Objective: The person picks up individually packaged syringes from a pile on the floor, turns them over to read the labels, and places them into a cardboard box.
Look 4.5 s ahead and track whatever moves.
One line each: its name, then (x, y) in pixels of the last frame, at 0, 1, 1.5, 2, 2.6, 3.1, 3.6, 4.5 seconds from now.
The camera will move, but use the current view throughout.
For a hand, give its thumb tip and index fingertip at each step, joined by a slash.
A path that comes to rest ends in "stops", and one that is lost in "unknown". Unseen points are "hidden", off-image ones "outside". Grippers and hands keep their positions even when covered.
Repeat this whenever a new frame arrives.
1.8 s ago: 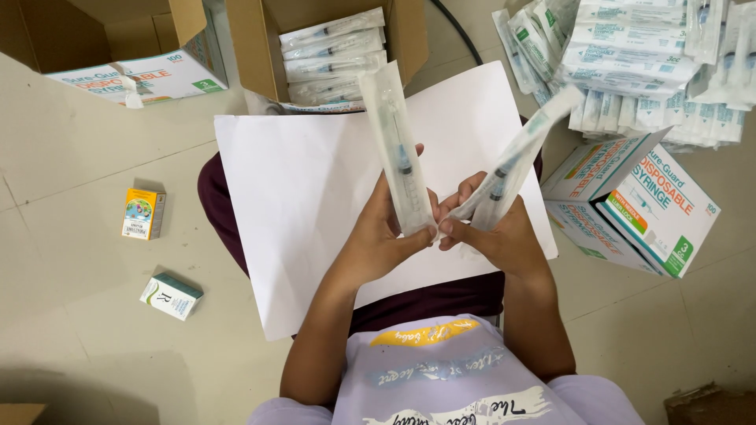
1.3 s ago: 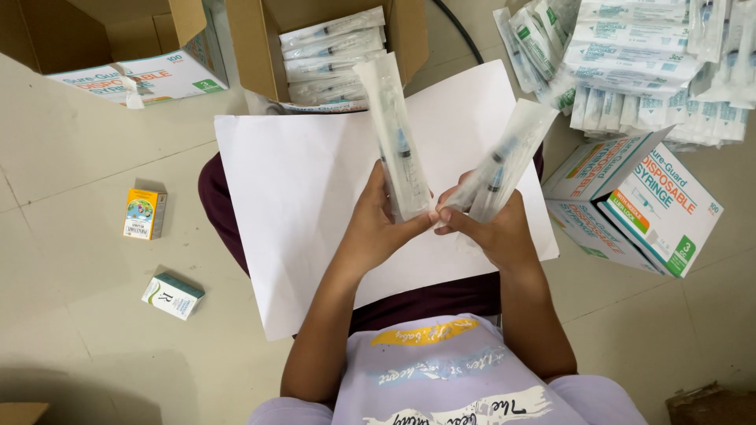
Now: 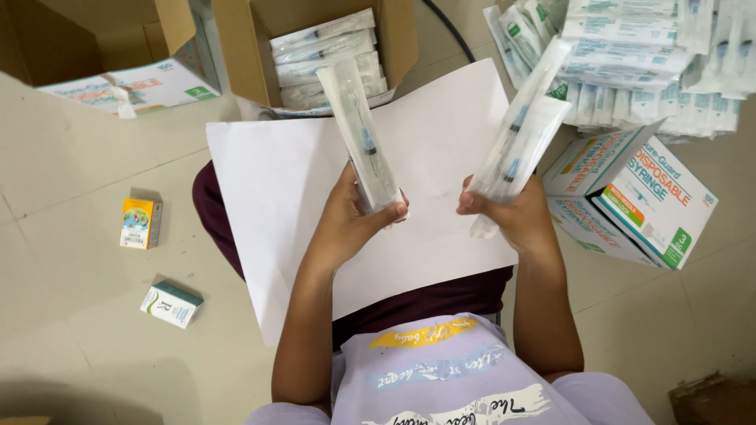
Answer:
packaged syringe: (364, 139) (706, 87) (738, 118) (478, 136) (350, 181) (383, 209) (378, 182) (411, 176)
packaged syringe: (520, 118) (726, 109) (694, 104) (656, 99) stops
packaged syringe: (516, 165) (735, 122) (704, 117) (665, 110) stops
left hand: (405, 205)/(385, 165) (662, 144)/(712, 63) (661, 122)/(689, 59) (457, 109)/(457, 82) (339, 167)/(353, 141) (380, 222)/(392, 211) (308, 184)/(339, 182) (378, 187)/(407, 195)
right hand: (461, 198)/(470, 187) (693, 118)/(701, 115) (742, 112)/(730, 122) (496, 157)/(496, 150) (375, 217)/(380, 201) (424, 159)/(428, 158) (452, 158)/(451, 163) (419, 184)/(421, 168)

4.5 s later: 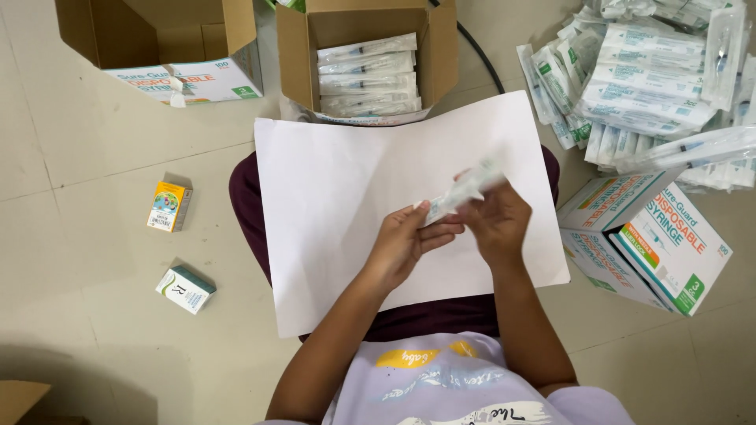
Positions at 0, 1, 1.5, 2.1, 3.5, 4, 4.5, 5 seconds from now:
packaged syringe: (463, 192) (385, 70) (395, 79) (410, 72) hidden hidden hidden hidden
packaged syringe: hidden hidden hidden (740, 163) hidden (481, 18) (486, 55) (501, 35)
open cardboard box of syringes: (367, 65) (367, 65) (367, 65) (398, 63) (379, 60) (376, 49) (389, 61) (385, 62)
left hand: (423, 200)/(449, 211) (371, 90)/(377, 76) (384, 85)/(388, 68) (458, 127)/(451, 128) (471, 146)/(476, 119) (386, 90)/(381, 73) (311, 80)/(299, 51) (335, 77)/(304, 41)
right hand: (469, 201)/(473, 187) (405, 55)/(398, 57) (475, 102)/(484, 88) outside unknown

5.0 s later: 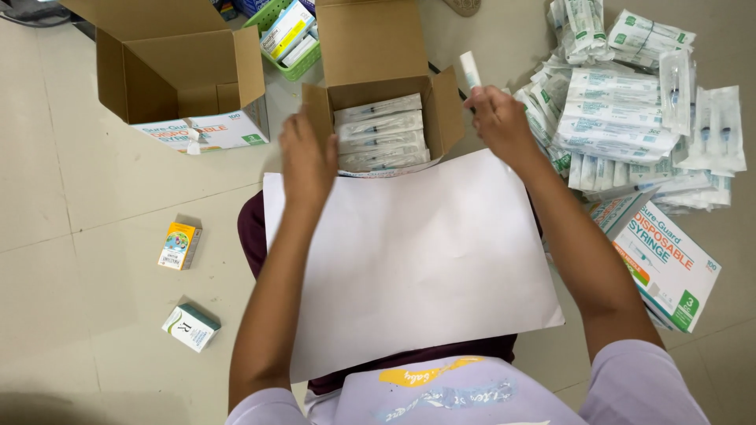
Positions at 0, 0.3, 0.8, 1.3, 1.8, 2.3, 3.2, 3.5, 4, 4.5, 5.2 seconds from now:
packaged syringe: (482, 97) (430, 183) (404, 211) (380, 261) (400, 228) (400, 224) (434, 221) (400, 186) (379, 160) (379, 136) (386, 144)
left hand: (335, 140)/(307, 112) (415, 184)/(411, 171) (375, 193)/(354, 173) (407, 224)/(418, 225) (333, 221)/(384, 218) (347, 223)/(372, 218) (406, 229)/(415, 228) (385, 201)/(389, 195) (356, 159)/(360, 159) (357, 138)/(359, 107) (366, 157)/(372, 149)
right hand: (470, 94)/(467, 112) (415, 191)/(426, 178) (457, 215)/(436, 221) (424, 226)/(417, 213) (450, 208)/(452, 209) (465, 203)/(457, 213) (425, 233)/(429, 221) (411, 200)/(419, 189) (394, 167)/(401, 156) (396, 140)/(390, 136) (412, 152)/(407, 145)

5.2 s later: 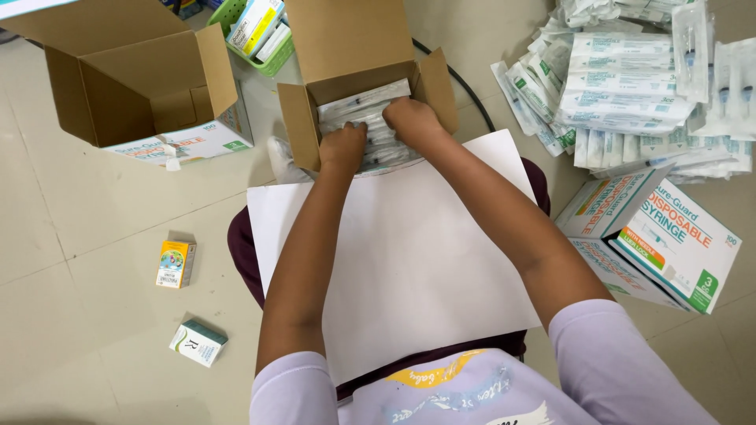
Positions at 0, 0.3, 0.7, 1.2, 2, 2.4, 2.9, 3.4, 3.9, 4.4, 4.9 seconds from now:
packaged syringe: (373, 128) (374, 128) (389, 124) hidden hidden hidden hidden hidden hidden hidden hidden
packaged syringe: (652, 162) (652, 162) (652, 162) (722, 182) (520, 244) (428, 278) (407, 273) (400, 260) (379, 238) (394, 202) (392, 194)
packaged syringe: (664, 170) (664, 170) (664, 170) (729, 193) (551, 253) (448, 276) (432, 271) (432, 258) (415, 234) (439, 206) (592, 168)
left hand: (353, 144)/(359, 134) (363, 145)/(374, 138) (385, 139)/(383, 128) (504, 129)/(505, 120) (536, 191)/(537, 191) (423, 206)/(429, 206) (404, 206)/(405, 205) (407, 211)/(416, 220) (381, 199)/(394, 205) (401, 212)/(403, 213) (392, 205)/(399, 204)
right hand: (401, 134)/(395, 127) (401, 127)/(395, 127) (439, 127)/(444, 114) (736, 196)/(755, 172) (549, 197)/(554, 188) (443, 213)/(444, 204) (424, 215)/(422, 212) (423, 208)/(421, 203) (421, 222)/(417, 215) (430, 228)/(430, 229) (573, 186)/(567, 181)

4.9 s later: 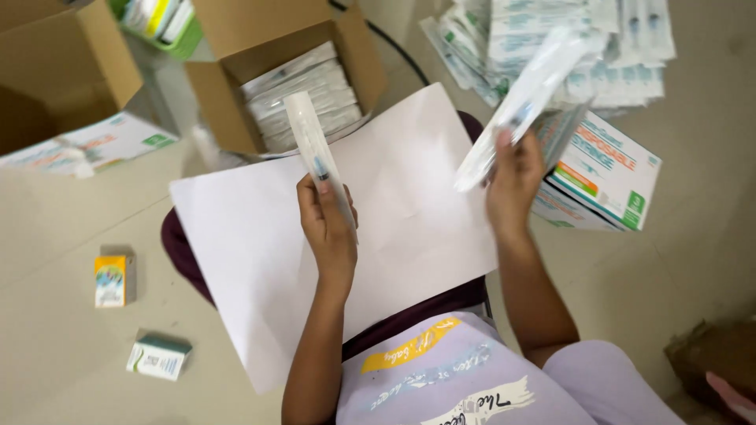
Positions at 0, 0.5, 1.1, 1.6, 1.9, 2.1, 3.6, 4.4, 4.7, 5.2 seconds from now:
packaged syringe: (320, 168) (448, 170) (476, 182) (435, 202) (399, 202) (376, 197) (401, 186) (308, 85) (313, 102) (317, 108)
packaged syringe: (520, 112) (656, 87) (631, 76) stops
left hand: (328, 181)/(336, 178) (449, 189)/(449, 176) (474, 195)/(474, 178) (419, 204)/(445, 184) (337, 196)/(382, 193) (319, 208)/(351, 190) (334, 202)/(354, 194) (280, 80)/(274, 62) (299, 124)/(301, 119) (306, 123)/(305, 122)
right hand: (506, 133)/(501, 130) (656, 90)/(673, 85) (625, 87)/(637, 72) (470, 166)/(464, 149) (451, 165)/(450, 168) (438, 167)/(437, 175) (434, 185)/(409, 186) (331, 95)/(330, 86) (335, 113)/(334, 113) (349, 120)/(348, 106)

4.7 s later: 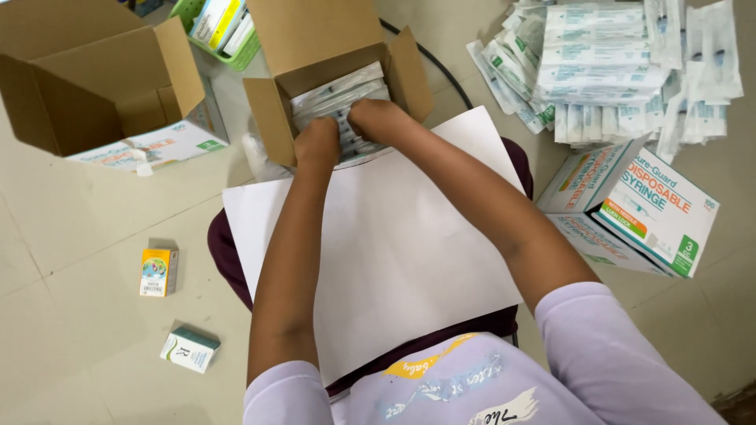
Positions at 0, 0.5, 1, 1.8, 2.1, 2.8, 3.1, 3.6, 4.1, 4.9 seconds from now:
packaged syringe: (679, 112) (679, 112) (686, 124) (635, 112) (449, 182) (394, 237) (396, 215) (388, 214) (385, 217) (415, 208)
left hand: (330, 139)/(332, 134) (337, 138)/(336, 136) (397, 119)/(389, 117) (475, 189)/(475, 179) (442, 208)/(435, 173) (376, 236)/(392, 231) (339, 234)/(346, 221) (320, 223)/(330, 213) (320, 225)/(327, 211) (351, 227)/(364, 224)
right hand: (365, 129)/(364, 129) (377, 139)/(378, 126) (671, 142)/(691, 147) (636, 147)/(668, 141) (460, 208)/(474, 189) (437, 185)/(439, 184) (458, 182)/(452, 183) (456, 192)/(450, 187) (453, 203)/(450, 176) (448, 208)/(446, 173)

